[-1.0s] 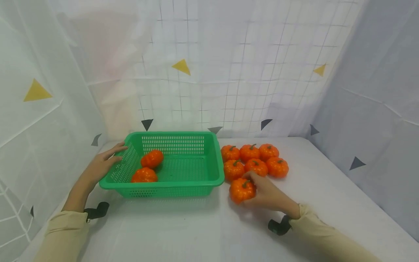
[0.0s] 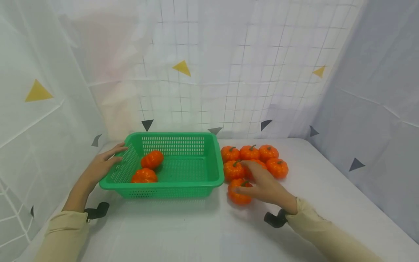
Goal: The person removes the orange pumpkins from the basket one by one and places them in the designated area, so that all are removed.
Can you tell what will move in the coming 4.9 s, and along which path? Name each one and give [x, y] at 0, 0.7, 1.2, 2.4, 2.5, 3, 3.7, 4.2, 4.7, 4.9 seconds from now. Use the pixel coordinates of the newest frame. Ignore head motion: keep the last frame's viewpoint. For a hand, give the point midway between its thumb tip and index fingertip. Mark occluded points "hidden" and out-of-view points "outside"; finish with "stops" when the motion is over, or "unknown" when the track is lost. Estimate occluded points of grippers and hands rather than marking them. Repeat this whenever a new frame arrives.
small orange pumpkin: [144, 178] [144, 178] [144, 178] [149, 177] [152, 176] [161, 176] [174, 174] [177, 171] [180, 160] [184, 158]
right hand: [240, 177] [179, 158] [163, 172] [153, 178] [154, 178] [161, 179] [176, 181] [180, 171] [179, 160] [185, 160]

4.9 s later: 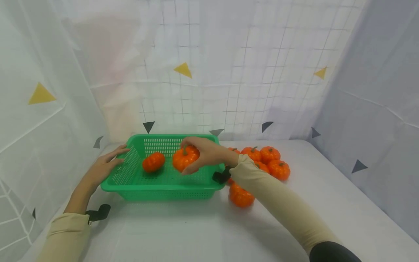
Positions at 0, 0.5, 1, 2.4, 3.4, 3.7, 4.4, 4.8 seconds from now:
small orange pumpkin: [186, 159] [204, 158] [227, 160] [256, 173] [266, 177] [267, 179] [264, 188] [265, 191]
right hand: [186, 162] [204, 161] [228, 162] [257, 173] [266, 177] [268, 179] [266, 187] [266, 185]

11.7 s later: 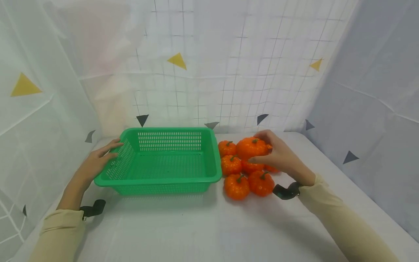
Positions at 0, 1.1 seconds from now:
small orange pumpkin: [253, 149] [278, 164]
right hand: [256, 149] [284, 165]

